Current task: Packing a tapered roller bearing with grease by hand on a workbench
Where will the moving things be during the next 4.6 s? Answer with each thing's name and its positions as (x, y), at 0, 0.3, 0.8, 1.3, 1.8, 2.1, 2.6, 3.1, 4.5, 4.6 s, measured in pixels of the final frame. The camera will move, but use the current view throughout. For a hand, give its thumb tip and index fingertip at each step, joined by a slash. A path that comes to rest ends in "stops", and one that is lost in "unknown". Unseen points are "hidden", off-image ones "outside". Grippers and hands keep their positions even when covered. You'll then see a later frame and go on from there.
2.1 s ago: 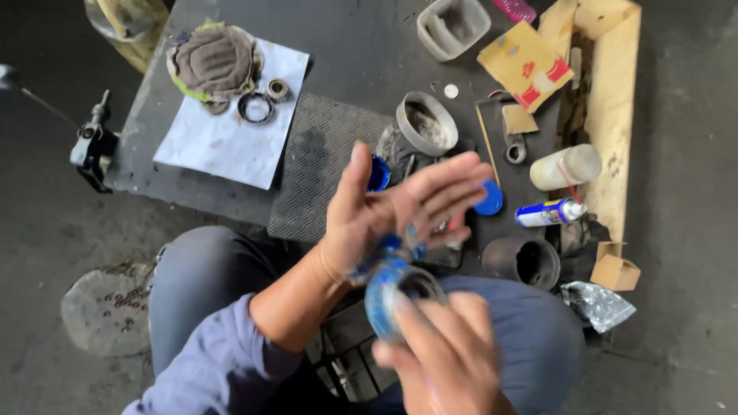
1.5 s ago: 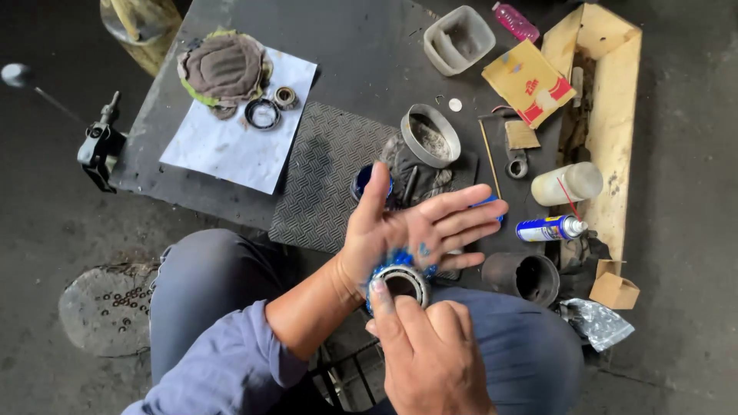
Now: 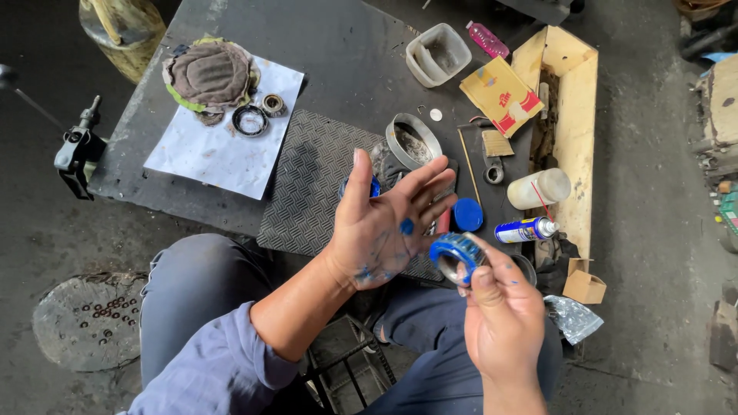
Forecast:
greased tapered roller bearing: (458, 258) (436, 257) (416, 251) (401, 268) (412, 310) (410, 306) (389, 285) (390, 281) (428, 260) (414, 264)
left hand: (355, 155)/(448, 161) (347, 156)/(434, 151) (355, 176)/(392, 150) (320, 154)/(395, 129) (347, 144)/(459, 139) (347, 150)/(469, 155) (357, 152)/(477, 168) (376, 160)/(496, 205) (360, 175)/(406, 160) (362, 183)/(410, 168)
right hand: (483, 271)/(473, 237) (456, 266)/(448, 236) (442, 260)/(441, 220) (396, 286)/(405, 253) (393, 358)/(405, 312) (381, 349)/(400, 313) (361, 317)/(375, 278) (363, 313)/(380, 273) (454, 273)/(441, 248) (424, 281)/(425, 253)

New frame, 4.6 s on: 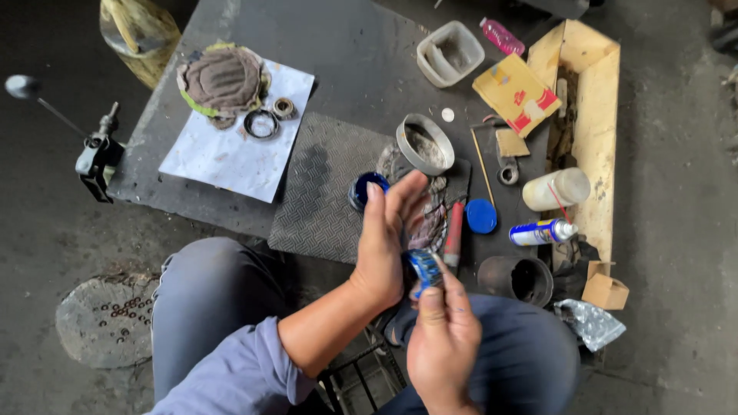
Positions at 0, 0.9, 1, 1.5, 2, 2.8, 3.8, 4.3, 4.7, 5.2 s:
greased tapered roller bearing: (423, 273) (414, 309) (408, 307) (398, 295) (401, 298) (461, 274) (432, 276) (432, 283) (431, 282) (406, 294)
left hand: (370, 190)/(420, 174) (370, 171)/(487, 180) (369, 166)/(482, 175) (379, 177)/(491, 204) (375, 174)/(497, 203) (378, 181)/(485, 189) (367, 168)/(448, 158) (357, 159)/(449, 157) (356, 155)/(463, 157) (348, 152)/(467, 171)
right hand: (433, 291)/(434, 262) (392, 343)/(405, 302) (383, 338)/(397, 309) (370, 322)/(379, 292) (383, 330)/(391, 309) (464, 294)/(477, 263) (424, 299)/(438, 270) (412, 310)/(440, 283) (420, 314)/(434, 270) (378, 322)/(395, 292)

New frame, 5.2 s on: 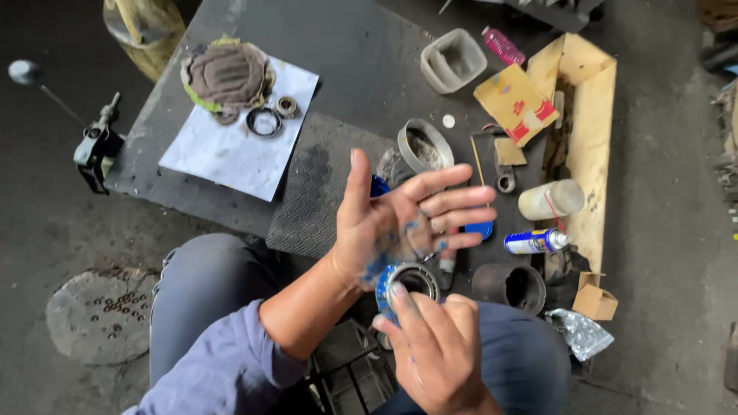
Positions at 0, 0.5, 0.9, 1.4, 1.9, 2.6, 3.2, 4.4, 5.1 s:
greased tapered roller bearing: (407, 293) (459, 229) (439, 223) (429, 197) (435, 201) (432, 186) (412, 165) (346, 111) (338, 108)
left hand: (355, 154)/(470, 175) (452, 223)/(453, 244) (448, 218)/(444, 234) (422, 186)/(442, 211) (441, 194)/(446, 216) (416, 182)/(443, 191) (397, 167)/(426, 163) (327, 114)/(357, 102) (323, 109)/(346, 114)
right hand: (380, 320)/(397, 291) (482, 236)/(473, 210) (449, 234)/(455, 209) (439, 264)/(439, 225) (412, 263)/(420, 203) (407, 300)/(413, 235) (391, 313)/(387, 258) (362, 206)/(361, 205) (372, 204)/(366, 196)

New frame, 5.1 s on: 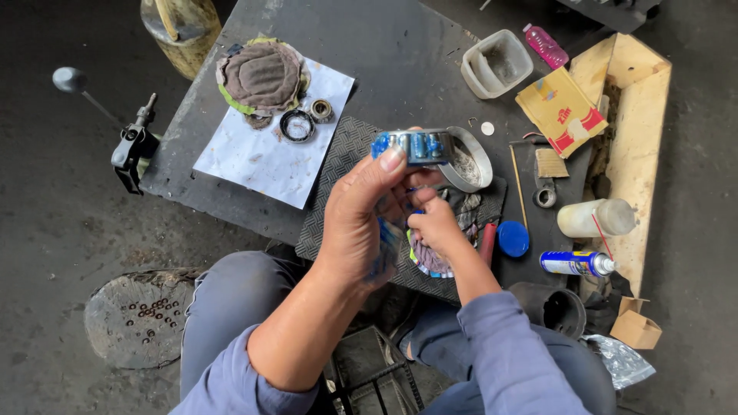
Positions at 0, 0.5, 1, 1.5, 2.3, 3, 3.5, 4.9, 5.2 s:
greased tapered roller bearing: (412, 148) (454, 164) (458, 175) (462, 175) (455, 181) (436, 165) (423, 183) (415, 153) (425, 154)
left hand: (397, 151)/(417, 152) (435, 167)/(466, 163) (428, 180)/(483, 175) (433, 179)/(490, 181) (402, 185)/(501, 185) (384, 167)/(473, 178) (363, 181)/(481, 176) (375, 160)/(447, 158) (386, 164)/(455, 157)
right hand: (412, 221)/(405, 212) (451, 324)/(452, 290) (443, 345)/(437, 284) (483, 365)/(457, 343) (460, 392)/(447, 261) (465, 334)/(440, 268) (458, 361)/(430, 245) (436, 351)/(422, 258) (524, 377)/(536, 261)

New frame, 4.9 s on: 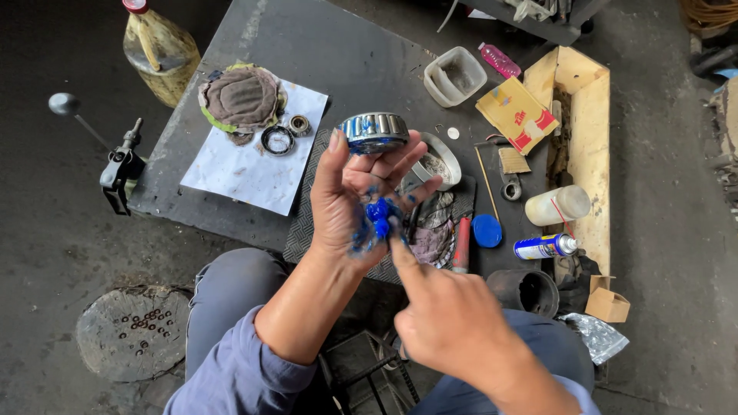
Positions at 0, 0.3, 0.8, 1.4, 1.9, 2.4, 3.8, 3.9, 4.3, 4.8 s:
greased tapered roller bearing: (374, 133) (381, 132) (391, 138) (403, 139) (472, 237) (490, 266) (427, 324) (412, 303) (421, 306) (405, 300)
left hand: (341, 138)/(401, 137) (349, 139)/(407, 135) (353, 143)/(422, 143) (375, 140)/(423, 141) (464, 260)/(487, 209) (387, 148)/(471, 141) (339, 171)/(445, 158) (333, 172)/(438, 157) (327, 172)/(429, 146) (317, 179)/(424, 148)
right hand: (412, 312)/(392, 230) (480, 307)/(482, 215) (466, 286)/(469, 204) (493, 257)/(518, 202) (467, 270)/(490, 239) (471, 297)/(502, 273) (398, 354)/(422, 339) (392, 331)/(404, 308) (397, 328)/(417, 315) (387, 329)/(399, 299)

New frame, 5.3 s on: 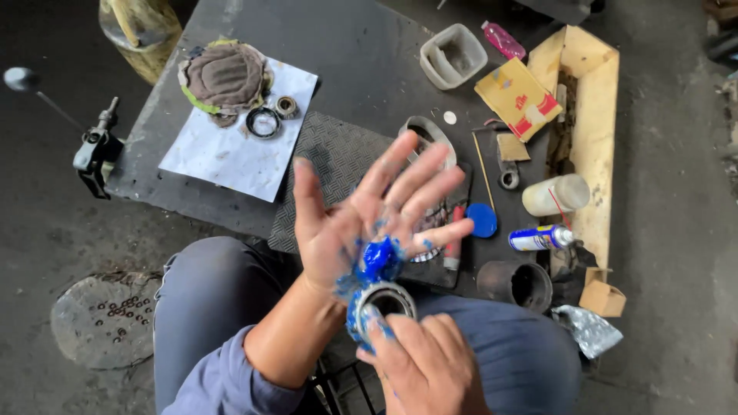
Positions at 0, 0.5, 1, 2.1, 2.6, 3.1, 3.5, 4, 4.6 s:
greased tapered roller bearing: (382, 315) (413, 322) (406, 275) (381, 293) (392, 309) (404, 333) (386, 309) (389, 330) (371, 319)
left hand: (300, 165)/(415, 136) (294, 161)/(406, 132) (319, 194)/(390, 121) (274, 162)/(390, 129) (291, 160)/(405, 126) (310, 172)/(427, 149) (297, 165)/(415, 139) (302, 161)/(421, 142) (307, 172)/(426, 150)
right hand: (361, 343)/(369, 323) (397, 358)/(423, 323) (434, 276)/(431, 286) (364, 328)/(381, 289) (366, 334)/(383, 313) (379, 359)/(396, 334) (359, 337)/(376, 310) (355, 352)/(379, 330) (345, 345)/(358, 323)

